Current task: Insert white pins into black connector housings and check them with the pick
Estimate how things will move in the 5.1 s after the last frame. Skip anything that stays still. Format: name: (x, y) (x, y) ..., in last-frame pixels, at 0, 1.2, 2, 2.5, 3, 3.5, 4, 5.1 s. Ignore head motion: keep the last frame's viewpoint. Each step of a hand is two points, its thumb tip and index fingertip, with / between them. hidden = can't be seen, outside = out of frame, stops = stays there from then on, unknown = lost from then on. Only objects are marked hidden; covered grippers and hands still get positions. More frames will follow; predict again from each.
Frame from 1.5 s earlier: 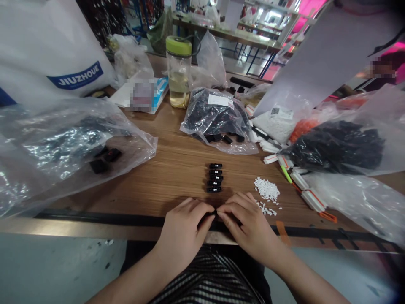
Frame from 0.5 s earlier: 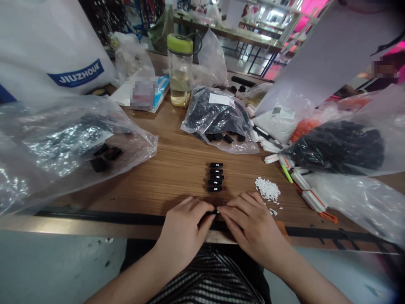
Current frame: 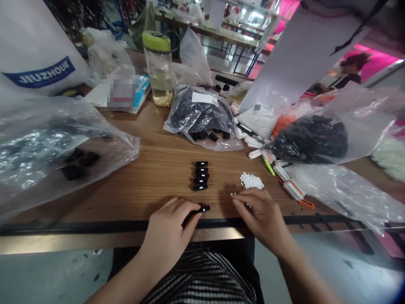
black connector housing: (202, 209) (200, 211) (199, 212) (200, 211) (202, 202) (202, 193) stops
black connector housing: (213, 137) (213, 137) (213, 137) (213, 137) (213, 137) (213, 137) (219, 138) (204, 212)
left hand: (197, 214)/(198, 211) (196, 215)/(199, 214) (194, 215)/(198, 215) (194, 214)/(198, 214) (193, 210)/(200, 202) (194, 210)/(196, 206) (193, 210)/(194, 206) (198, 215)/(202, 213)
right hand: (237, 201)/(232, 199) (206, 208)/(206, 215) (203, 211)/(203, 218) (205, 213)/(200, 215) (207, 202)/(207, 203) (224, 151)/(221, 150) (221, 144)/(219, 146) (264, 203)/(261, 202)

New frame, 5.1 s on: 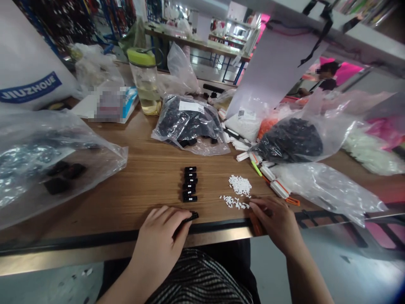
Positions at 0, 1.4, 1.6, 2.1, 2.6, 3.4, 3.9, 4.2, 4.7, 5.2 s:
right hand: (252, 203)/(250, 203) (204, 215)/(204, 221) (194, 214)/(196, 220) (197, 219)/(190, 218) (239, 202)/(235, 200) (255, 202)/(254, 202) (239, 205)/(239, 208) (195, 215)/(194, 220) (197, 220)/(190, 219) (198, 215)/(195, 209)

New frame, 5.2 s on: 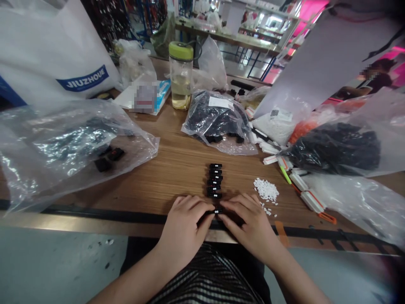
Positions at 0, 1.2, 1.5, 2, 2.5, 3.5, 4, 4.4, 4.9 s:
black connector housing: hidden hidden hidden (240, 135) (239, 140) (221, 221) (218, 218) stops
left hand: (210, 214)/(215, 212) (208, 211)/(207, 216) (208, 212)/(207, 215) (210, 212)/(208, 213) (211, 213)/(208, 213) (216, 227)/(220, 215) (214, 223)/(220, 217) (214, 221)/(218, 215) (214, 221)/(215, 218)
right hand: (223, 213)/(220, 207) (241, 142)/(238, 142) (245, 141)/(240, 139) (239, 139)/(238, 139) (239, 148)/(235, 141) (226, 225)/(223, 222) (286, 209)/(281, 208) (278, 215)/(274, 219) (284, 217)/(280, 215)

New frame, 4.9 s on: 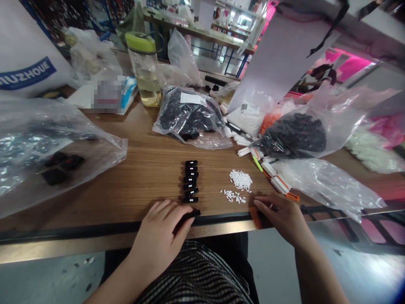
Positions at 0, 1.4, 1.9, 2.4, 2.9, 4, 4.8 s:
right hand: (256, 202)/(254, 201) (199, 211)/(198, 215) (200, 210)/(200, 215) (198, 213)/(195, 218) (200, 217)/(192, 216) (256, 191)/(254, 192) (204, 211)/(204, 216)

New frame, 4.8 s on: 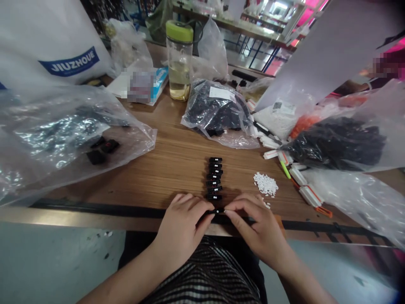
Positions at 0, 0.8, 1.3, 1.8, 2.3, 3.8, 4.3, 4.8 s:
black connector housing: (217, 211) (213, 212) (213, 212) (189, 176) (199, 158) stops
black connector housing: hidden hidden hidden hidden hidden (233, 215) (223, 216) (223, 214)
left hand: (212, 214)/(213, 213) (210, 214)/(212, 213) (209, 214)/(211, 215) (182, 179)/(182, 178) (194, 161)/(196, 159) (222, 220)/(237, 210) (222, 218)/(227, 217) (220, 217)/(224, 213)
right hand: (229, 212)/(228, 216) (223, 215)/(214, 214) (234, 218)/(226, 209) (259, 218)/(254, 212) (265, 189)/(259, 185) (233, 219)/(236, 226) (279, 187)/(275, 187) (286, 195)/(280, 190)

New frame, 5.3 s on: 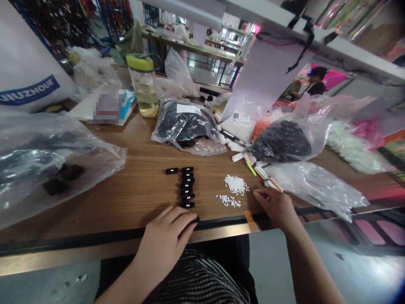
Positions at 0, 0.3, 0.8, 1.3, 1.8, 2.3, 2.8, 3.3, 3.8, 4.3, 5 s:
right hand: (255, 193)/(253, 194) (262, 196)/(257, 192) (260, 196)/(255, 194) (254, 197)/(255, 201) (200, 220)/(199, 226) (199, 220)/(195, 225) (199, 226)/(191, 224) (244, 202)/(245, 203) (242, 196)/(245, 206) (240, 200)/(237, 201) (232, 205)/(233, 208)

